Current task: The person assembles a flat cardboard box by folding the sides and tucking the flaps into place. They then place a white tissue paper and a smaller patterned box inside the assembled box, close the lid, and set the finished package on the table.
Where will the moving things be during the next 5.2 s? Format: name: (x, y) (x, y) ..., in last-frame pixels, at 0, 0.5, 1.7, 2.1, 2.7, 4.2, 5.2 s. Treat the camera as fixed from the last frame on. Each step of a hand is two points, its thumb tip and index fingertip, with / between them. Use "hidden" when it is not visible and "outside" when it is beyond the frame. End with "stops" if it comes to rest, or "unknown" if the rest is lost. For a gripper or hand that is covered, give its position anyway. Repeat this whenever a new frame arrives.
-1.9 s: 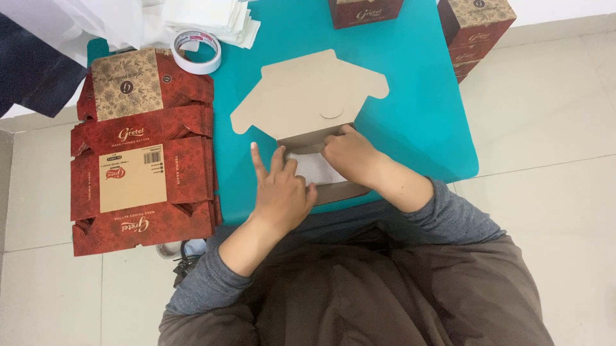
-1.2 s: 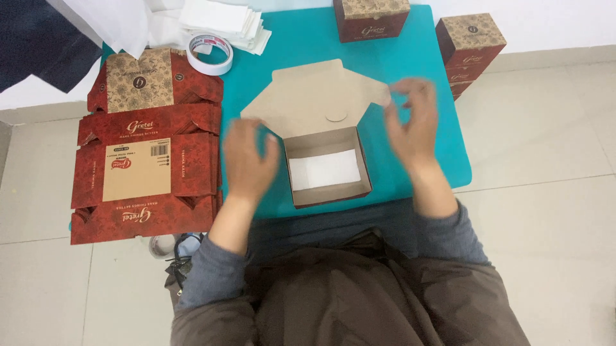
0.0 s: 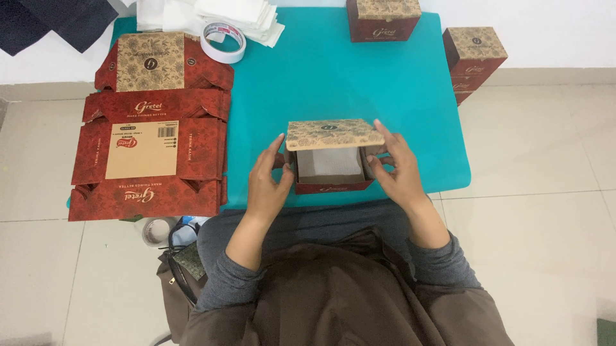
red and tan patterned cardboard box: (331, 156) (330, 155) (344, 153) (344, 152) (348, 152) (365, 136) (377, 133)
left hand: (285, 166)/(282, 136) (286, 172)/(282, 139) (297, 172)/(302, 134) (301, 155)/(301, 125) (303, 174)/(301, 138) (341, 190)/(313, 130) (346, 189)/(315, 132)
right hand: (373, 156)/(378, 122) (370, 163)/(372, 134) (308, 191)/(303, 178) (319, 190)/(313, 178) (318, 192)/(313, 177) (337, 165)/(350, 165) (344, 160)/(348, 157)

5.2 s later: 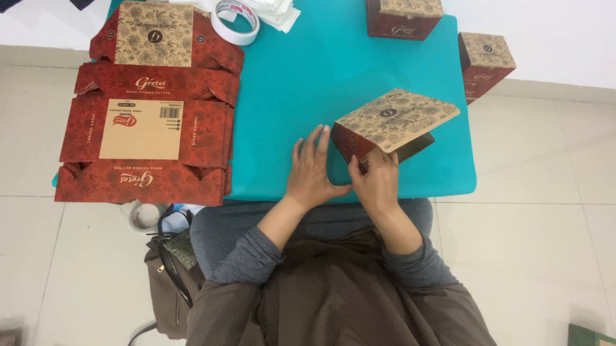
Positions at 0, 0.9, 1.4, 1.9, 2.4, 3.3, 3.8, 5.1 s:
red and tan patterned cardboard box: (390, 133) (390, 134) (389, 134) (390, 138) (294, 138) (288, 134) (288, 134) (321, 142)
left hand: (353, 187)/(328, 127) (334, 175)/(346, 151) (330, 174)/(345, 153) (357, 206)/(374, 196) (335, 178)/(322, 148) (310, 173)/(304, 149) (310, 174)/(304, 148) (296, 168)/(287, 138)
right hand: (354, 157)/(359, 155) (357, 157)/(363, 164) (354, 154)/(364, 168) (409, 168)/(410, 158) (367, 172)/(370, 162) (325, 161)/(334, 145) (323, 158)/(332, 146) (351, 161)/(352, 136)

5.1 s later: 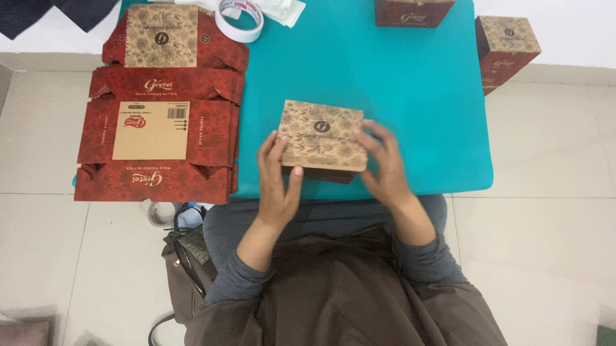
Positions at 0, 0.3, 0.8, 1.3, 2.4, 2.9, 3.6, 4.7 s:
red and tan patterned cardboard box: (321, 140) (325, 140) (324, 139) (322, 138) outside outside outside hidden
left hand: (296, 168)/(286, 137) (290, 167)/(288, 139) (289, 163)/(295, 146) (289, 170)/(295, 152) outside outside (380, 30)/outside (288, 238)/(291, 219)
right hand: (355, 158)/(354, 132) (360, 179)/(363, 144) (352, 172)/(352, 160) (347, 176)/(347, 165) outside outside (470, 9)/outside (472, 208)/(479, 197)

